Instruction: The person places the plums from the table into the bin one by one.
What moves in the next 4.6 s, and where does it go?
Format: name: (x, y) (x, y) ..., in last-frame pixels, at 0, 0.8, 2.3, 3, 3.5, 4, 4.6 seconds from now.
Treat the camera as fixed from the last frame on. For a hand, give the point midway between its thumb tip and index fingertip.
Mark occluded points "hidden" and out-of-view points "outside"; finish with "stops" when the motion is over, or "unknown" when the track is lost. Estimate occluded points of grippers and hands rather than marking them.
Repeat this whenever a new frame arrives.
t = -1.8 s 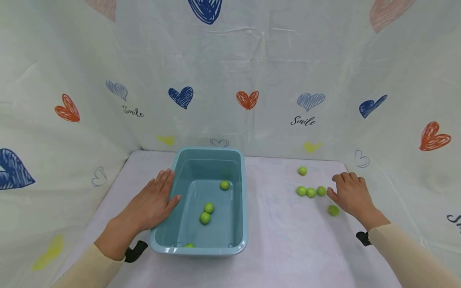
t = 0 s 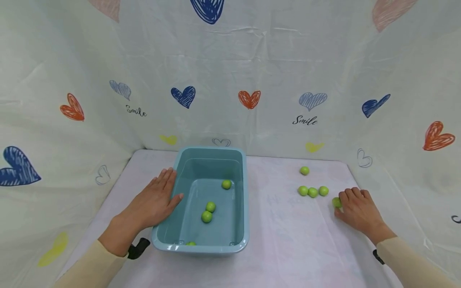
green plum: (337, 202) (318, 188) (230, 159) (203, 179) (200, 183) (195, 181) (195, 181)
right hand: (342, 207) (323, 192) (234, 161) (208, 181) (205, 184) stops

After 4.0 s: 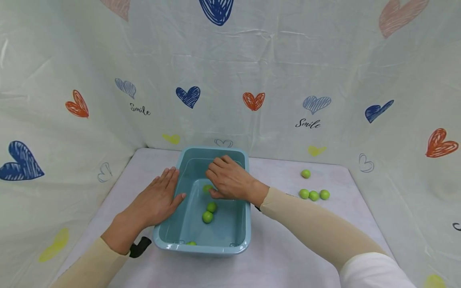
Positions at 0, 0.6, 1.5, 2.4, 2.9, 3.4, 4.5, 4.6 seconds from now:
right hand: (208, 184) (208, 184) (250, 165) (328, 181) (329, 194) (328, 196) (328, 191) (327, 191)

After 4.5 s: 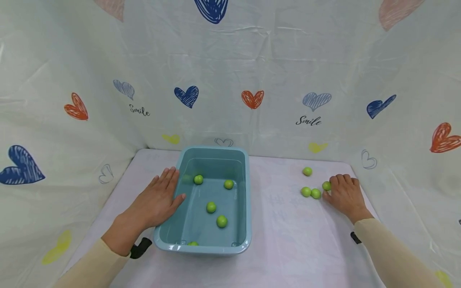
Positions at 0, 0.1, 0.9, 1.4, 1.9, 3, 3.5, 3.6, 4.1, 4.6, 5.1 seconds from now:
green plum: (327, 186) (326, 185) (312, 179) (299, 173) (280, 167) (215, 175) (207, 187) (207, 188) (220, 189) stops
right hand: (330, 189) (329, 189) (317, 182) (303, 177) (283, 170) (219, 177) (212, 189) (212, 189) (211, 188) (212, 187) (228, 170)

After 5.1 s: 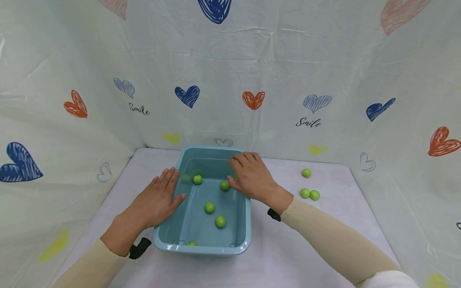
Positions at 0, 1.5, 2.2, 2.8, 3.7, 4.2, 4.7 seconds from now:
green plum: (315, 195) (315, 195) (316, 194) (318, 192) (303, 182) (290, 177) (276, 165)
right hand: (228, 170) (318, 194) (319, 197) (321, 195) (307, 186) (293, 179) (278, 168)

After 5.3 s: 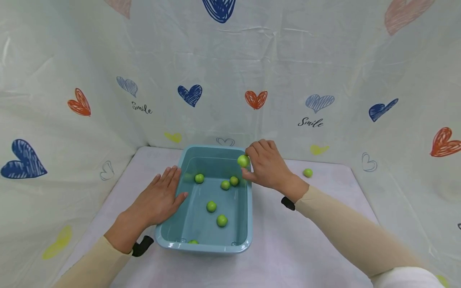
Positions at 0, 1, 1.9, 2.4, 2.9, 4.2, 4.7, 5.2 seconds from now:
green plum: (243, 161) (209, 191) (194, 231) stops
right hand: (244, 163) (209, 192) (209, 191) (206, 189) (221, 174) (307, 192) (309, 195) (312, 194)

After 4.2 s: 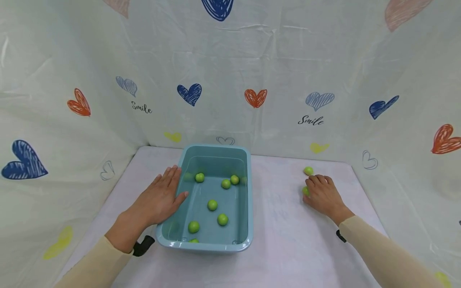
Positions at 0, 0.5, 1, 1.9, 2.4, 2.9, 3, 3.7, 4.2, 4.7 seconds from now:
green plum: (305, 190) (307, 191) (309, 189) (303, 183) (284, 169) (260, 160) (255, 159) (217, 176) (213, 182) (214, 181)
right hand: (307, 191) (310, 194) (313, 192) (307, 186) (287, 172) (261, 162) (256, 161) (218, 177) (213, 182) (214, 183)

